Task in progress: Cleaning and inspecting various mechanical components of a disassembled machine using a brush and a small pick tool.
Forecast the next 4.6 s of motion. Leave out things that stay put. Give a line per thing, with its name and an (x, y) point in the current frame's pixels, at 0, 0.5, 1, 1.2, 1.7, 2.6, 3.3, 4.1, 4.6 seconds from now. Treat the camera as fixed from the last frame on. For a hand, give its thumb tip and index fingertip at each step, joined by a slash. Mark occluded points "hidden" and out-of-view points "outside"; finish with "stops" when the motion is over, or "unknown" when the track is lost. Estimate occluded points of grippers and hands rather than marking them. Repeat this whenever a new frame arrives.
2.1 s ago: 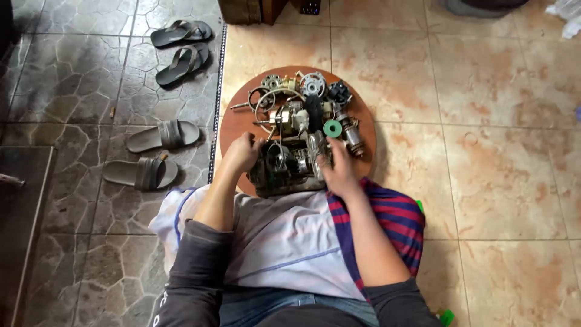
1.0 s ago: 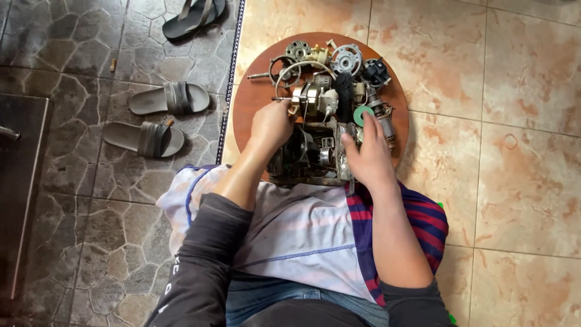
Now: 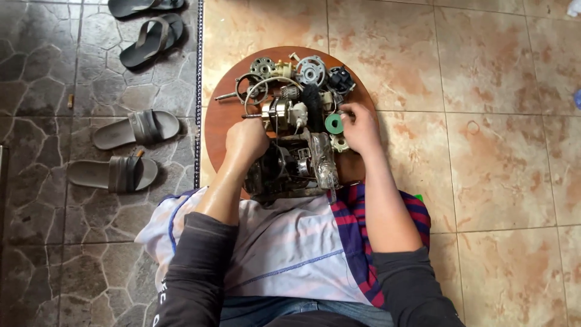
wooden brush with black bristles: (312, 106) (310, 101) (322, 105) (339, 89) (339, 85) (315, 70) (333, 79) (379, 175) (343, 158)
round silver motor end cover: (310, 71) (310, 71) (310, 71) (310, 71) (310, 71) (305, 80) (309, 88) (285, 123) (280, 136)
left hand: (260, 136)/(256, 138) (260, 137)/(258, 138) (260, 137)/(259, 139) (263, 137)/(258, 139) (268, 136)/(258, 139) (269, 137)/(259, 137) (270, 133)/(260, 133) (275, 123)/(269, 93) (245, 130)/(271, 101)
right hand: (344, 117)/(341, 109) (308, 111)/(323, 95) (308, 92)/(330, 84) (351, 67)/(348, 63) (322, 95)/(335, 88) (312, 82)/(325, 67) (319, 87)/(324, 79) (339, 169)/(384, 123) (346, 159)/(355, 126)

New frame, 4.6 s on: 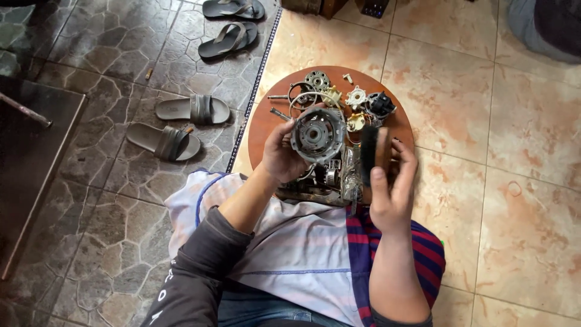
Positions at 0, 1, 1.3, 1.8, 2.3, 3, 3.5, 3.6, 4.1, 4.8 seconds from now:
wooden brush with black bristles: (376, 156) (335, 159) (345, 172) (366, 165) (359, 170) (351, 161) (389, 151) (381, 157) (394, 162) (400, 167)
round silver motor end cover: (318, 134) (322, 139) (316, 142) (319, 155) (317, 141) (313, 141) (314, 150) (319, 143) (325, 154) (325, 160)
left hand: (288, 119)/(318, 100) (295, 117)/(334, 116) (300, 120)/(328, 120) (318, 128)/(327, 129) (303, 117)/(323, 121) (306, 123)/(316, 115) (302, 128)/(323, 127) (313, 142)/(323, 123) (340, 183)/(335, 129) (289, 132)/(334, 123)
right hand: (375, 167)/(392, 139) (328, 180)/(349, 145) (341, 195)/(348, 167) (358, 180)/(376, 148) (362, 194)/(368, 153) (336, 174)/(363, 150) (384, 162)/(405, 147) (384, 165)/(394, 146) (371, 180)/(385, 149) (363, 169)/(381, 158)

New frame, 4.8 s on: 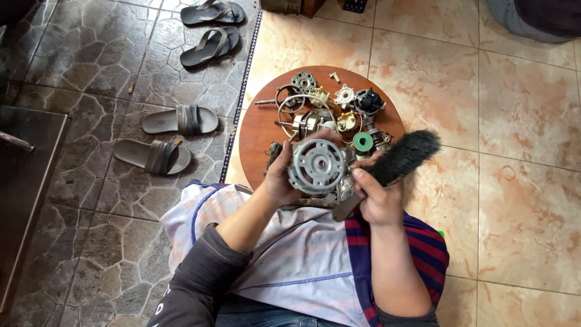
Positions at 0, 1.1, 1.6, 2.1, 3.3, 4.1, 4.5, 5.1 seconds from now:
wooden brush with black bristles: (394, 165) (351, 171) (369, 163) (343, 164) (313, 195) (402, 167) (376, 170) (353, 163)
round silver motor end cover: (318, 165) (309, 166) (303, 161) (304, 159) (330, 141) (348, 158) (331, 166) (312, 145)
left hand: (280, 140)/(325, 128) (294, 139)/(322, 138) (287, 136)/(310, 130) (306, 155)/(305, 140) (273, 138)/(312, 127) (313, 154)/(332, 146) (307, 148)/(338, 159) (286, 126)/(319, 132)
right hand: (358, 170)/(375, 159) (335, 178)/(355, 160) (354, 172)/(378, 157) (351, 172)/(342, 166) (314, 204)/(319, 176) (366, 168)/(378, 159) (340, 182)/(369, 156) (346, 181)/(363, 147)

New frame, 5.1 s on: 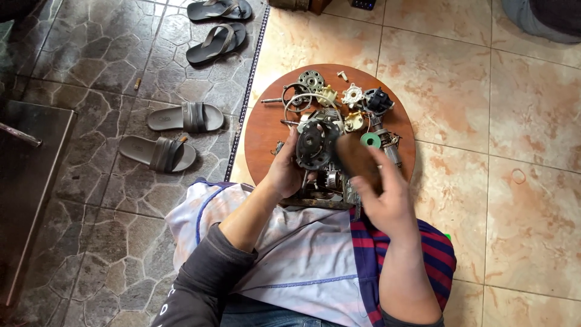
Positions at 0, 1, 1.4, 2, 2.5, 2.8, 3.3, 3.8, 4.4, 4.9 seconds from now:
wooden brush with black bristles: (358, 163) (341, 171) (363, 169) (390, 156) (382, 156) (363, 159) (363, 158) (368, 158) (351, 163) (390, 163)
round silver motor end cover: (317, 144) (325, 151) (321, 153) (311, 156) (317, 158) (323, 162) (321, 159) (321, 159) (326, 161) (320, 160)
left hand: (291, 126)/(324, 132) (315, 137)/(320, 144) (322, 143)/(327, 146) (304, 133)/(314, 147) (294, 131)/(326, 149) (306, 137)/(331, 156) (305, 136)/(329, 145) (307, 136)/(330, 148) (313, 137)/(335, 155) (296, 133)/(330, 150)
right hand: (351, 182)/(368, 147) (336, 188)/(348, 160) (353, 187)/(364, 168) (376, 171)/(398, 153) (372, 171)/(396, 139) (358, 175)/(376, 142) (358, 176)/(377, 143) (362, 174)/(381, 143) (342, 177)/(360, 148) (384, 177)/(403, 147)

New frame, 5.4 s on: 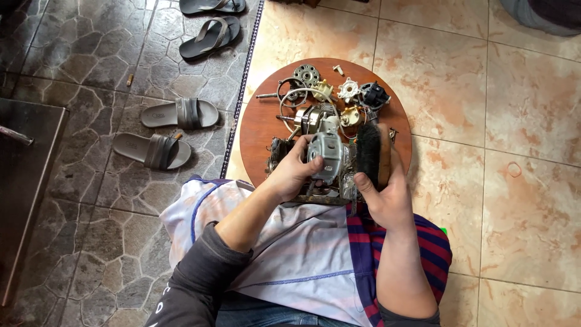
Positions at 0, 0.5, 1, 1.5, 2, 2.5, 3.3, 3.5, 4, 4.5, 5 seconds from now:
wooden brush with black bristles: (374, 158) (396, 151) (379, 157) (385, 155) (348, 186) (353, 176) (370, 163) (348, 169) (347, 181) (386, 166) (392, 165)
round silver motor end cover: (326, 157) (338, 164) (330, 160) (317, 151) (293, 136) (318, 159) (319, 159) (319, 161) (320, 172) (332, 179) (330, 174)
left hand: (325, 155)/(323, 139) (336, 167)/(333, 146) (292, 127)/(325, 138) (294, 135)/(315, 117) (271, 129)/(274, 110) (290, 132)/(323, 121) (294, 137)/(321, 134) (294, 139)/(328, 141) (305, 143)/(330, 154) (320, 155)/(344, 156) (322, 147)/(350, 157)
right hand: (353, 172)/(377, 129) (368, 162)/(386, 139) (393, 168)/(375, 138) (362, 160)/(394, 132) (327, 203)/(343, 168) (337, 197)/(351, 159) (355, 180)/(373, 144) (332, 187)/(343, 150) (331, 203)/(340, 161) (367, 172)/(383, 146) (367, 169)/(388, 145)

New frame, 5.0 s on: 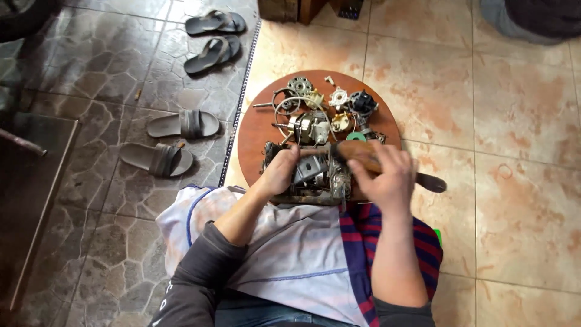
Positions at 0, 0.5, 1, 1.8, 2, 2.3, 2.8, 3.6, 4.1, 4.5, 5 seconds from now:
wooden brush with black bristles: (370, 160) (355, 155) (325, 170) (369, 145) (332, 166) (346, 162) (353, 159) (337, 164) (346, 172) (371, 173) (355, 171)
round silver motor end cover: (310, 168) (293, 157) (298, 151) (291, 147) (290, 145) (284, 142) (279, 142) (292, 151) (298, 155) (316, 181) (309, 164)
left hand: (301, 142)/(329, 153) (272, 130)/(302, 135) (279, 131)/(296, 135) (261, 127)/(294, 122) (270, 128)/(288, 122) (259, 126)/(282, 116) (255, 126)/(286, 116) (272, 136)/(296, 138) (279, 131)/(301, 140) (322, 185)/(319, 149) (297, 155)/(315, 149)
right hand: (347, 164)/(366, 141) (341, 161)/(358, 137) (304, 183)/(323, 152) (362, 150)/(379, 132) (317, 182)/(334, 148) (325, 174)/(338, 148) (339, 167)/(354, 143) (316, 179)/(333, 147) (318, 174)/(336, 155) (340, 165)/(359, 159) (379, 192)/(360, 147)

